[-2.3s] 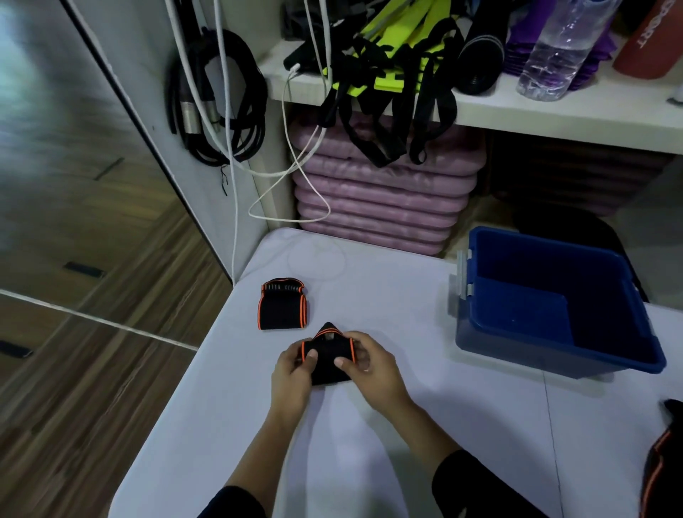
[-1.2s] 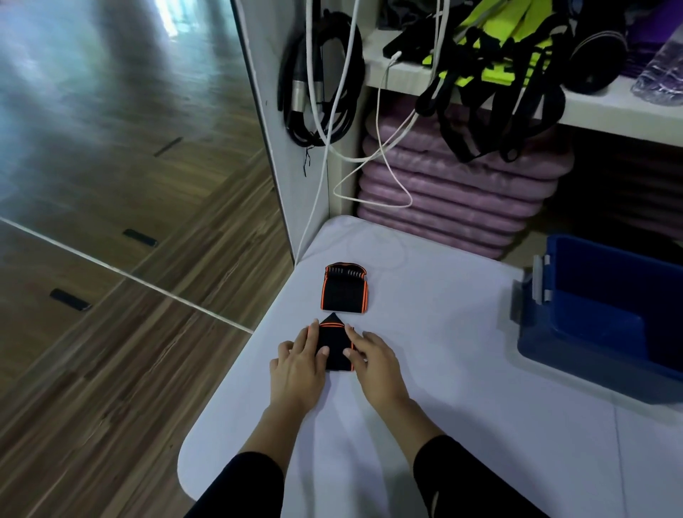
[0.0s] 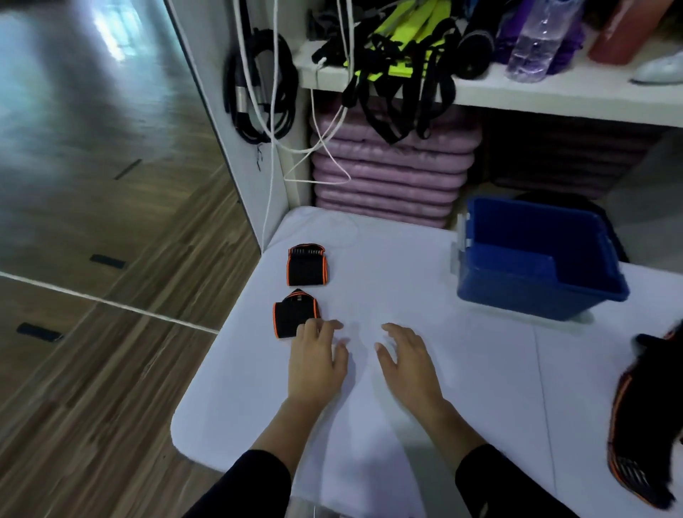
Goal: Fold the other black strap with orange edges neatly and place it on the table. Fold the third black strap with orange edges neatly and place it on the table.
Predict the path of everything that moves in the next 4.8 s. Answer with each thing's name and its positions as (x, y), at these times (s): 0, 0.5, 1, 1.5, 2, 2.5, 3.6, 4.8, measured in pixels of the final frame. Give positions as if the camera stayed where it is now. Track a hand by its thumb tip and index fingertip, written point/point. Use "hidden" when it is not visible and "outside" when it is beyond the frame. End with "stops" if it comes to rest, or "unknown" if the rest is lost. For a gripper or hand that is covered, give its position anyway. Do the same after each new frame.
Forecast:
black strap with orange edges: (642, 427) (642, 427) (643, 423) (667, 418) (677, 417) outside outside outside
left hand: (340, 343)/(339, 328) (549, 414)/(546, 397) (673, 516)/(655, 473) outside outside outside outside outside
right hand: (379, 343)/(383, 323) (610, 429)/(605, 411) outside outside outside outside outside outside

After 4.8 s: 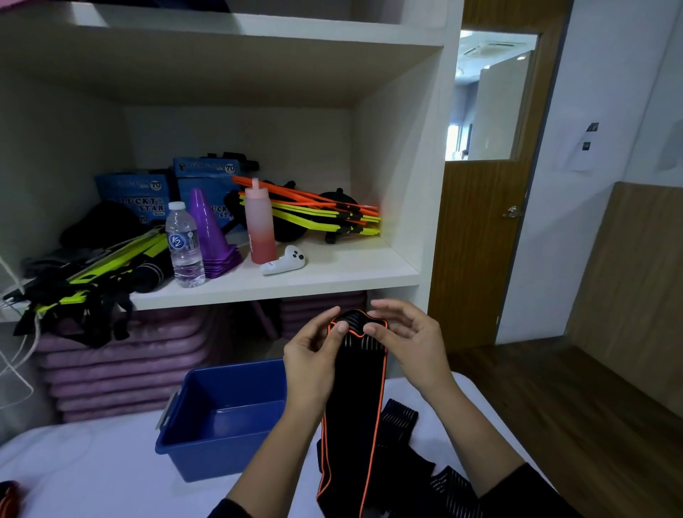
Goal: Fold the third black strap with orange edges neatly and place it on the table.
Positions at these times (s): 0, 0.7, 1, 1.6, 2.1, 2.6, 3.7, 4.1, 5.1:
black strap with orange edges: (353, 411) (353, 406) (337, 402) (220, 420) (79, 474) outside outside outside outside
left hand: (344, 322)/(341, 307) (338, 311)/(338, 301) (317, 301)/(316, 294) (200, 354)/(198, 338) (50, 426)/(53, 403) outside (81, 490)/(78, 483) outside outside
right hand: (365, 329)/(372, 305) (359, 309)/(359, 295) (343, 310)/(341, 297) (233, 351)/(250, 308) (98, 415)/(103, 376) (29, 449)/(43, 411) (120, 486)/(143, 446) outside/(137, 485) outside

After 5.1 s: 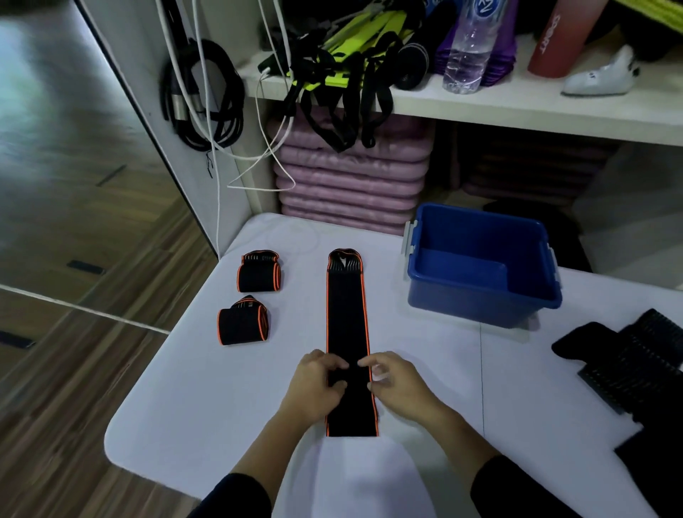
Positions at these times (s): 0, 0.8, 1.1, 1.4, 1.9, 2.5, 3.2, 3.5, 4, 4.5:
black strap with orange edges: (348, 344) (344, 347) (341, 346) (342, 345) (340, 348) (344, 350) (347, 348) (350, 356) (350, 357) (253, 378)
left hand: (340, 382)/(347, 364) (343, 409)/(343, 408) (339, 397)/(335, 390) (348, 425)/(344, 389) (336, 386)/(331, 371) (340, 383)/(337, 380) (340, 392)/(340, 357) (336, 358)/(323, 357) (340, 364)/(336, 359) (241, 383)/(241, 368)
right hand: (371, 384)/(356, 365) (359, 408)/(358, 397) (360, 396)/(357, 390) (359, 426)/(355, 389) (359, 383)/(357, 370) (356, 386)/(355, 376) (366, 387)/(355, 358) (364, 359)/(370, 340) (357, 367)/(358, 338) (262, 387)/(265, 351)

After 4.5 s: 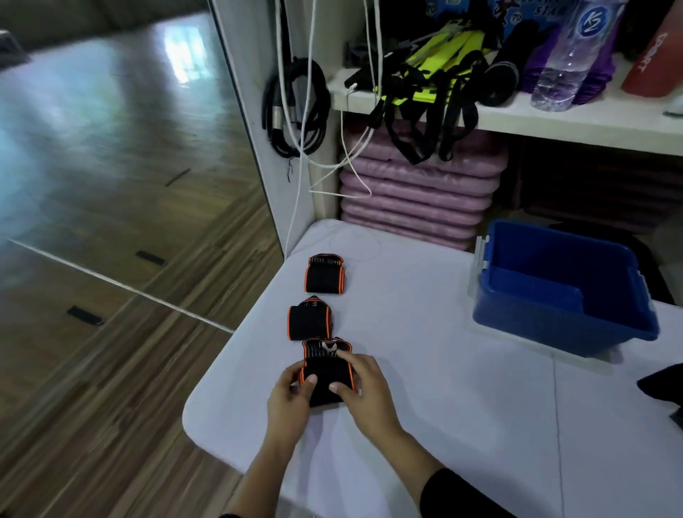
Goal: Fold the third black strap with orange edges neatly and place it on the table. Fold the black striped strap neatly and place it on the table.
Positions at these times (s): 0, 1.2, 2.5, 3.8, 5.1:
black strap with orange edges: (327, 374) (305, 376) stops
left hand: (312, 378)/(312, 363) (432, 429)/(437, 419) outside outside unknown
right hand: (331, 385)/(336, 350) (490, 451)/(498, 429) outside unknown

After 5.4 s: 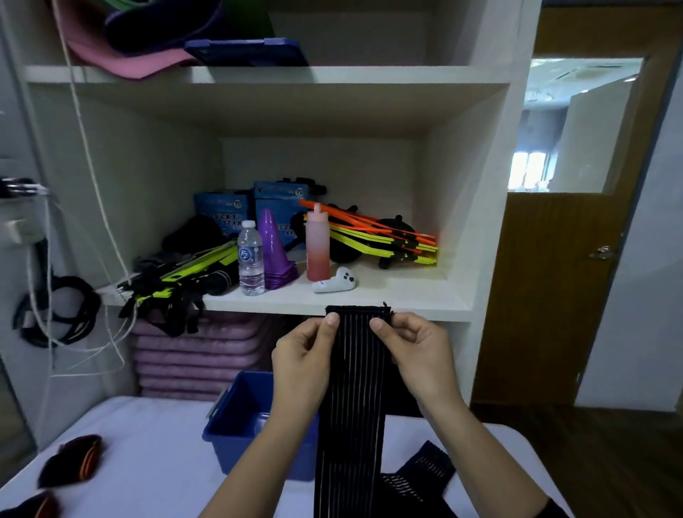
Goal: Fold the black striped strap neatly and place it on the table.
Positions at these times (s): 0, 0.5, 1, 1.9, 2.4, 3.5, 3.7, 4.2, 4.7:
black striped strap: (352, 411) (229, 407) (115, 398) (116, 483) outside outside outside outside outside
left hand: (334, 315)/(349, 329) (213, 328)/(216, 326) (97, 314)/(99, 315) outside outside (122, 508)/(118, 491) (132, 479)/(122, 464) (147, 458)/(148, 449) (128, 515)/(136, 503)
right hand: (370, 322)/(373, 328) (249, 331)/(260, 322) (137, 312)/(144, 307) outside/(142, 512) outside (176, 493)/(188, 473) (171, 471)/(186, 450) (171, 453)/(188, 431) (160, 508)/(166, 490)

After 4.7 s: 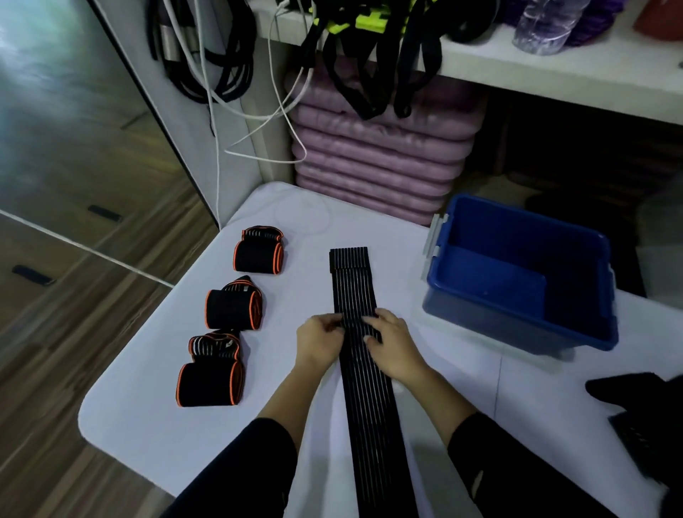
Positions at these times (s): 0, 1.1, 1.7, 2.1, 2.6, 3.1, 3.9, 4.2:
black striped strap: (367, 382) (374, 411) (373, 419) (375, 414) (373, 406) (371, 402) (372, 408) (372, 411)
left hand: (336, 330)/(337, 316) outside (366, 494)/(372, 497) (367, 491)/(361, 479) outside/(375, 505) (364, 473)/(349, 450) (361, 462)/(354, 453) (363, 471)/(359, 442)
right hand: (368, 333)/(366, 312) outside/(398, 514) (409, 498)/(402, 479) (410, 498)/(397, 474) (409, 513)/(394, 490) (406, 470)/(403, 445) (401, 459)/(400, 441) (399, 473)/(390, 450)

